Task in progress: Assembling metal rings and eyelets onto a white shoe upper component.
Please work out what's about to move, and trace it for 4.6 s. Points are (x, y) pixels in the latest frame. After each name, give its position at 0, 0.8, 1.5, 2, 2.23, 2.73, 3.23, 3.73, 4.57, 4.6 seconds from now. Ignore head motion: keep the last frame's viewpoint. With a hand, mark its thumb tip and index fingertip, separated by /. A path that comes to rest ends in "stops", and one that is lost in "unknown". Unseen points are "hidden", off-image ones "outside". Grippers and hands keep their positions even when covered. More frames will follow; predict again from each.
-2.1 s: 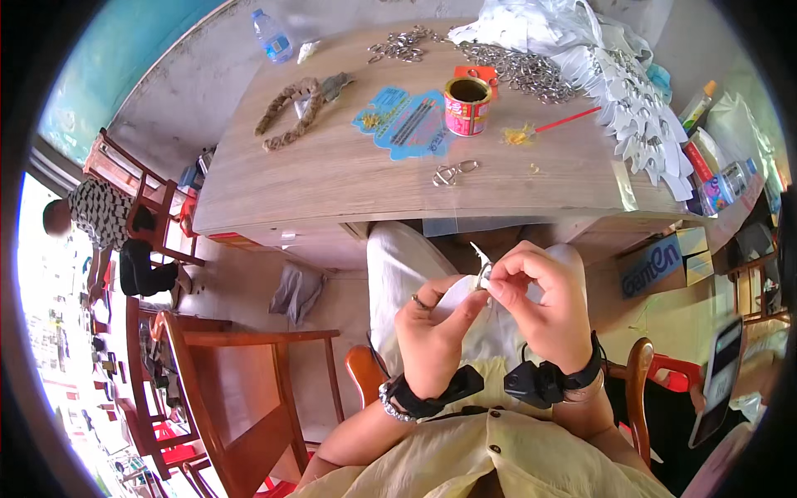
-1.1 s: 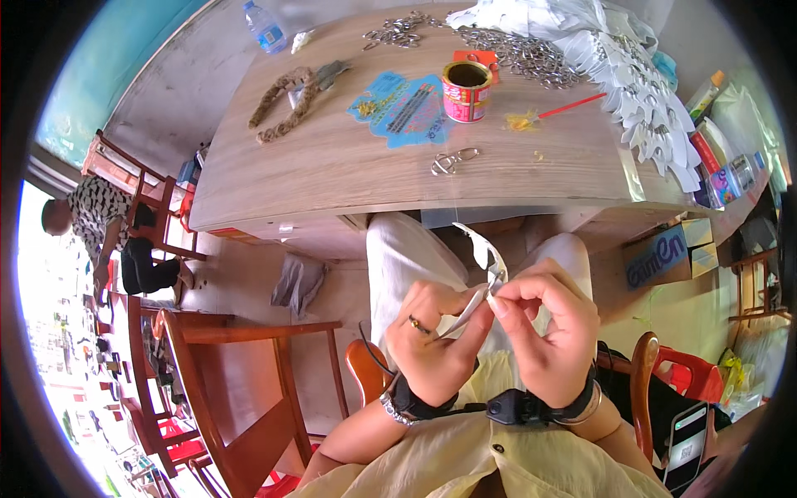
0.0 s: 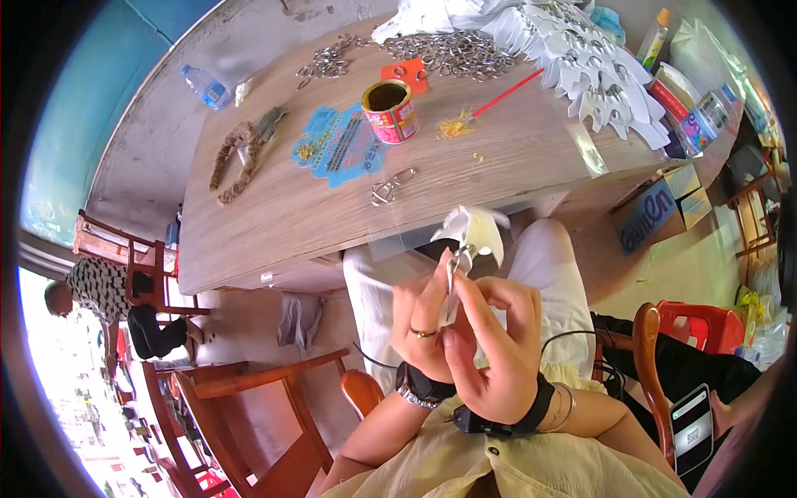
white shoe upper piece: (474, 233) (486, 234) (485, 249) (483, 248) (484, 248) (484, 254) (483, 255) (496, 267) (513, 245) (513, 245)
silver metal ring: (461, 259) (491, 249) (483, 263) (480, 264) (475, 264) (465, 268) (462, 270) (476, 284) (506, 281) (505, 281)
left hand: (470, 288)/(447, 265) (476, 308)/(493, 274) (473, 267)/(486, 275) (484, 276)/(490, 283) (477, 277)/(486, 280) (470, 285)/(474, 279) (465, 287)/(470, 282) (468, 299)/(472, 297) (495, 298)/(490, 292) (496, 297)/(490, 291)
right hand: (456, 332)/(459, 277) (512, 282)/(508, 256) (507, 296)/(498, 277) (503, 296)/(498, 282) (501, 300)/(499, 281) (507, 315)/(497, 294) (506, 318)/(496, 300) (553, 286)/(544, 268) (519, 291)/(531, 282) (520, 291)/(532, 282)

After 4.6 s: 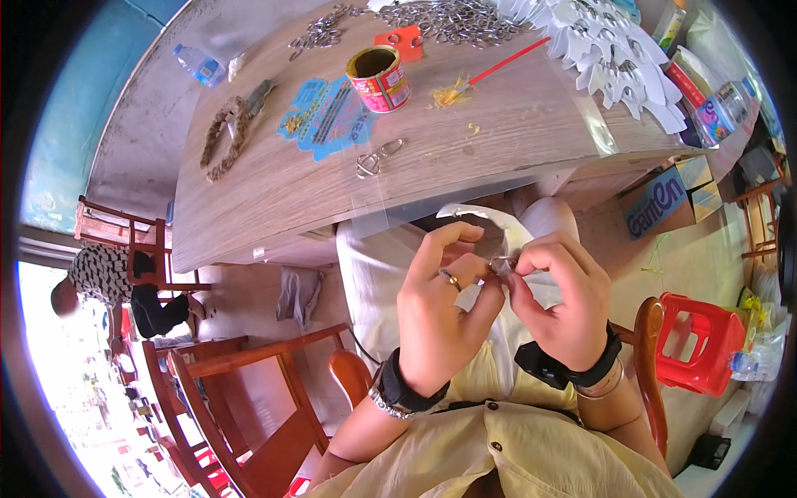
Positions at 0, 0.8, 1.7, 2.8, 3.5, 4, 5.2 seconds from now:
white shoe upper piece: (508, 227) (582, 176) (661, 159) (699, 161) (632, 185) (546, 245) (454, 261)
silver metal ring: (498, 266) (569, 197) (652, 176) (692, 184) (610, 216) (530, 268) (447, 282)
left hand: (487, 283)/(480, 277) (550, 215)/(541, 221) (626, 200)/(629, 201) (676, 201)/(676, 197) (594, 235)/(591, 241) (514, 290)/(510, 299) (442, 298)/(444, 301)
right hand: (515, 278)/(527, 270) (579, 220)/(601, 212) (657, 215)/(675, 198) (700, 201)/(715, 192) (629, 232)/(652, 227) (553, 278)/(571, 279) (469, 296)/(480, 296)

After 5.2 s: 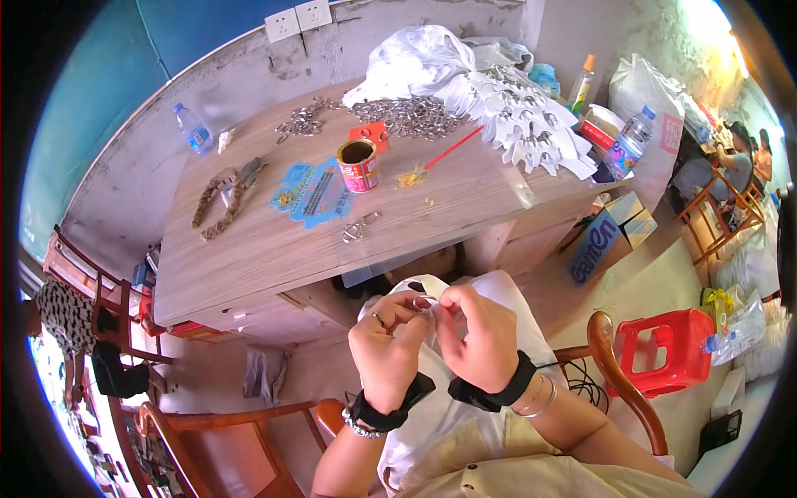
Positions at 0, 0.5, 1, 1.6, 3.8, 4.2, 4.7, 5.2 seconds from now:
white shoe upper piece: (426, 288) (430, 272) (426, 269) (424, 278) (436, 274) (442, 275) (439, 276) (451, 277)
silver metal ring: (422, 304) (426, 292) (420, 294) (415, 302) (438, 308) (442, 313) (450, 321) (448, 318)
left hand: (419, 319)/(421, 322) (422, 306)/(424, 312) (418, 309)/(417, 313) (413, 318)/(414, 322) (435, 327)/(433, 327) (437, 330)/(436, 330) (448, 336)/(445, 334) (444, 339)/(442, 340)
right hand: (440, 311)/(448, 306) (442, 296)/(452, 289) (438, 306)/(434, 277) (438, 308)/(432, 297) (456, 309)/(453, 294) (462, 318)/(457, 302) (468, 317)/(473, 305) (466, 316)/(458, 295)

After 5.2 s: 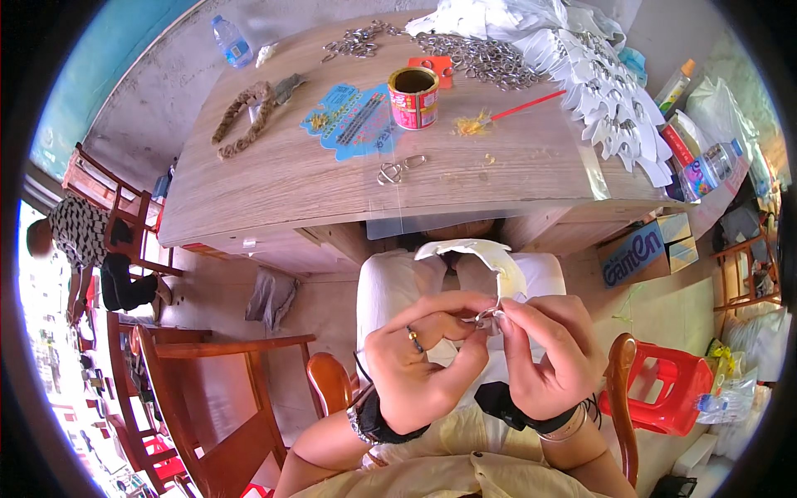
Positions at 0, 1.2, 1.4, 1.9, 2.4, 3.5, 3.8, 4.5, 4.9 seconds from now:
white shoe upper piece: (503, 266) (510, 257) (522, 257) (527, 269) (518, 384) (506, 411) (505, 414) (508, 380) (506, 400)
silver metal ring: (486, 317) (494, 335) (496, 337) (503, 342) (521, 365) (521, 385) (523, 384) (512, 360) (516, 378)
left hand: (473, 340)/(471, 341) (475, 355)/(476, 356) (470, 356)/(473, 359) (475, 369)/(481, 361) (486, 391)/(499, 374) (492, 404)/(508, 388) (494, 407)/(507, 391) (482, 367)/(507, 345) (487, 386)/(517, 362)
right hand: (507, 320)/(510, 298) (515, 323)/(531, 314) (518, 324)/(527, 289) (525, 339)/(523, 329) (542, 370)/(538, 367) (535, 395)/(531, 390) (535, 394)/(529, 392) (525, 369)/(527, 367) (521, 390)/(526, 390)

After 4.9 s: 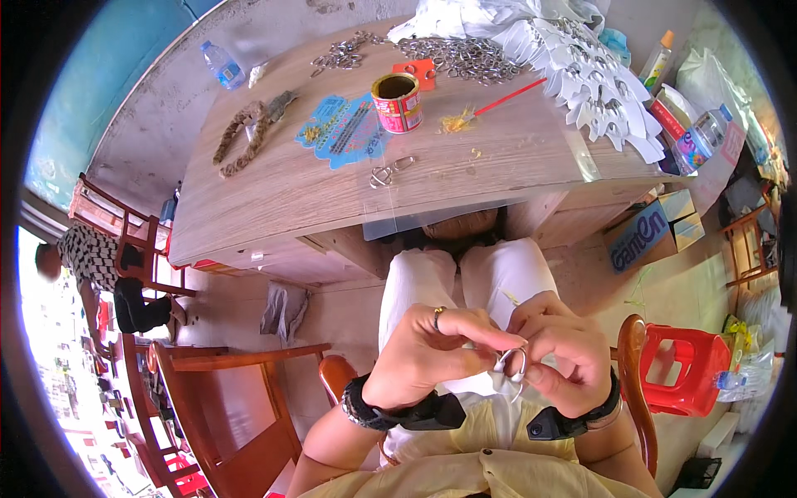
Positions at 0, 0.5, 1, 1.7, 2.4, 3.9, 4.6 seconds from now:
white shoe upper piece: (503, 383) (508, 374) (510, 374) (498, 377) (507, 403) stops
silver metal ring: (512, 361) (514, 355) (516, 356) (505, 354) (518, 379) (522, 392) (523, 381)
left hand: (484, 370)/(510, 344) (486, 365)/(513, 343) (482, 371)/(504, 340) (475, 370)/(482, 357) (489, 393)/(504, 383) (491, 401)/(504, 392) (495, 390)/(509, 381)
right hand: (519, 374)/(523, 373) (521, 367)/(524, 363) (530, 362)/(530, 363) (521, 368)/(519, 363) (528, 396)/(531, 388) (536, 401)/(537, 395) (540, 397)/(544, 392)

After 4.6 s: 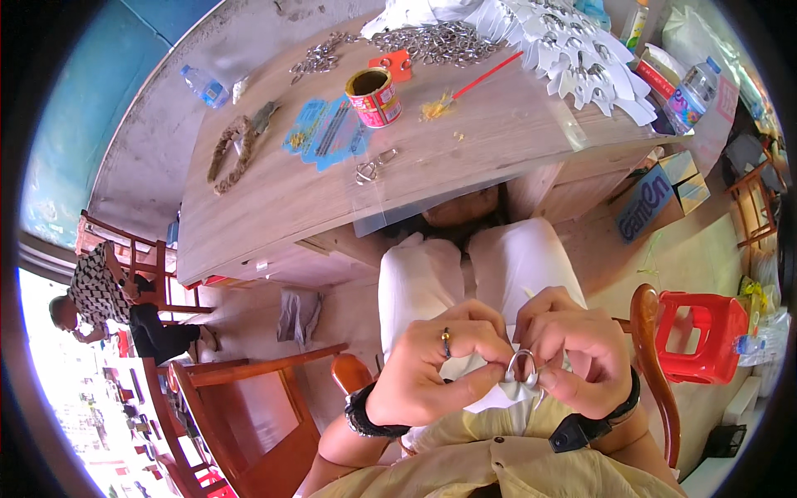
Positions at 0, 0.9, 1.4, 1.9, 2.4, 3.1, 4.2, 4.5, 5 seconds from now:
white shoe upper piece: (511, 392) (515, 390) (512, 381) (516, 378) (516, 379) (516, 387) (499, 340) (495, 278) (495, 255)
silver metal ring: (522, 366) (528, 359) (527, 348) (525, 347) (526, 347) (533, 354) (486, 316) (467, 270) (484, 253)
left hand: (495, 377)/(507, 367) (502, 375)/(509, 369) (498, 360)/(509, 355) (498, 363)/(509, 357) (499, 362)/(508, 353) (507, 368)/(517, 362) (464, 332)/(474, 326) (448, 299)/(459, 284) (467, 290)/(474, 267)
right hand: (540, 382)/(544, 376) (537, 370)/(540, 366) (537, 365)/(542, 355) (536, 364)/(541, 355) (535, 366)/(542, 358) (541, 376)/(546, 367) (573, 313)/(531, 286) (542, 312)/(523, 313) (504, 288)/(494, 264)

